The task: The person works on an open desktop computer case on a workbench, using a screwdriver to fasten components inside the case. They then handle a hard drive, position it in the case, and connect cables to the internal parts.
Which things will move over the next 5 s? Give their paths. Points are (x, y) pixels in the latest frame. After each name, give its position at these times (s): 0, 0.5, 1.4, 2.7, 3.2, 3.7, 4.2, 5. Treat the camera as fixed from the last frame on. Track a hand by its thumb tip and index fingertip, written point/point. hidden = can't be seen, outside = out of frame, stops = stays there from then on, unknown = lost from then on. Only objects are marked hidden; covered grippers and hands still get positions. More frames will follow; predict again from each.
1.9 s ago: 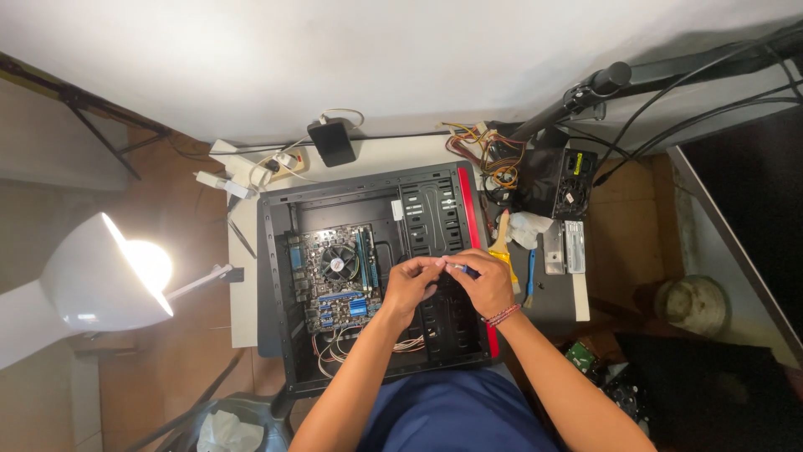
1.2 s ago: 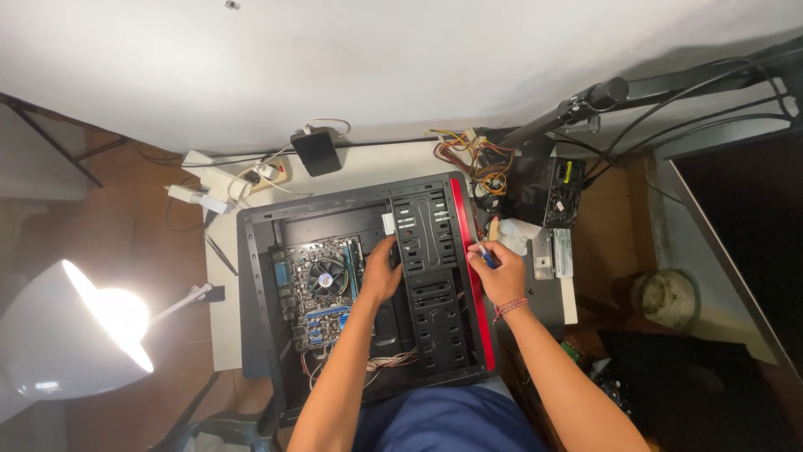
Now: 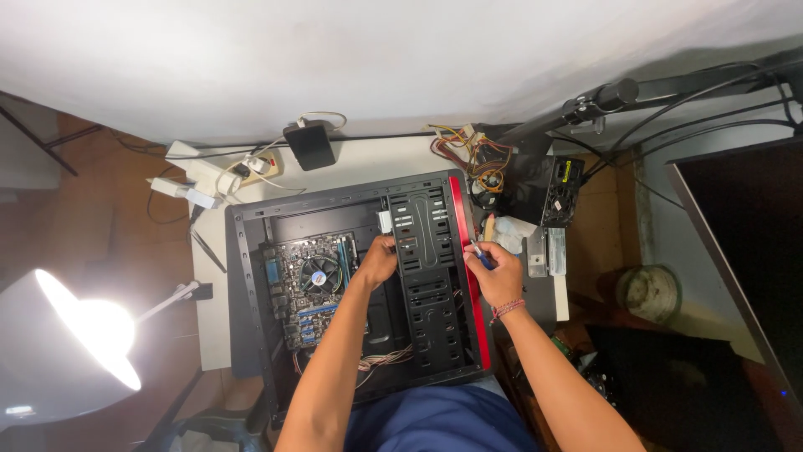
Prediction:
blue-handled screwdriver: (482, 256) (468, 244) (456, 243) (443, 241) (443, 241) (460, 239) (453, 246) (451, 243)
right hand: (466, 254)/(469, 250) (452, 245)/(455, 235) (442, 247)/(442, 237) (442, 246)/(445, 241) (438, 244)/(447, 241) (456, 243)/(461, 232) (451, 250)/(451, 241) (448, 247)/(448, 240)

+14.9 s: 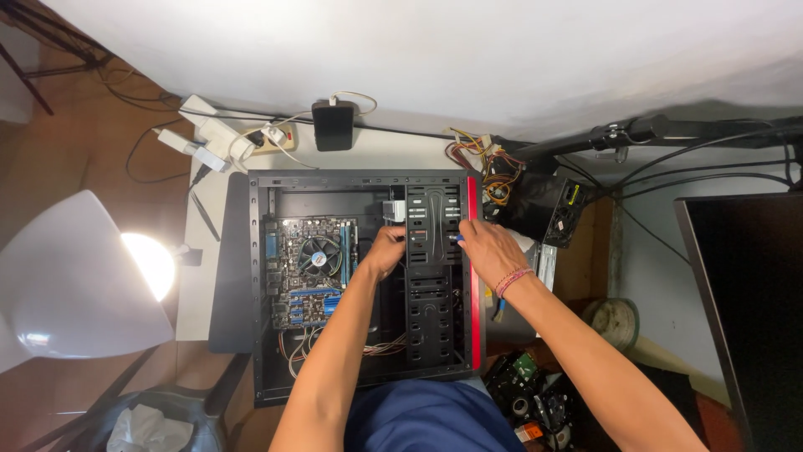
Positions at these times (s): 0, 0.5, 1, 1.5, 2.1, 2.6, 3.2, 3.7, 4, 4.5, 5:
left hand: (420, 238)/(426, 233) (420, 238)/(426, 233) (419, 239)/(426, 232) (404, 239)/(417, 225) (396, 224)/(417, 225) (427, 245)/(424, 226) stops

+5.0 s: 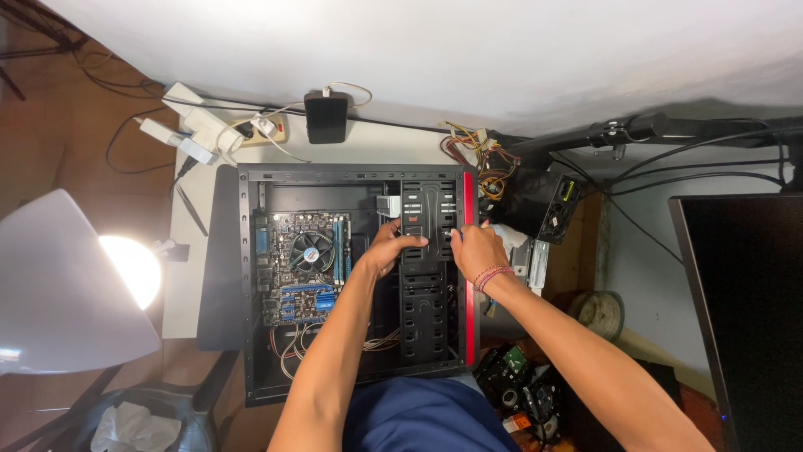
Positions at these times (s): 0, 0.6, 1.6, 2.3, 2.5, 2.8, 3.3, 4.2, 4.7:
blue-handled screwdriver: (457, 234) (473, 234) (480, 242) (473, 240) (471, 239) (436, 238) (419, 238) (414, 237) (408, 235)
right hand: (453, 232)/(465, 245) (464, 229)/(475, 244) (470, 238)/(478, 247) (467, 240)/(476, 246) (464, 239)/(472, 242) (435, 242)/(441, 238) (420, 243)/(427, 240) (418, 244)/(426, 241) (421, 243)/(419, 243)

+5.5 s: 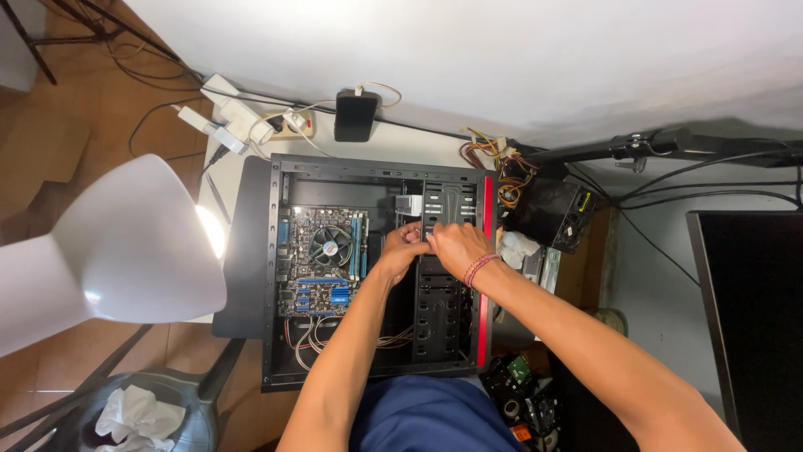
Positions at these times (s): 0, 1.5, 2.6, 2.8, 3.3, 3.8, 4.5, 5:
blue-handled screwdriver: (432, 234) (433, 233) (469, 228) (489, 237) (480, 237) (475, 237) stops
right hand: (430, 238)/(445, 243) (428, 236)/(445, 240) (465, 225)/(470, 234) (485, 237)/(494, 237) (481, 242)/(494, 243) (475, 246)/(486, 246) (469, 239)/(486, 247) (468, 233)/(483, 245)

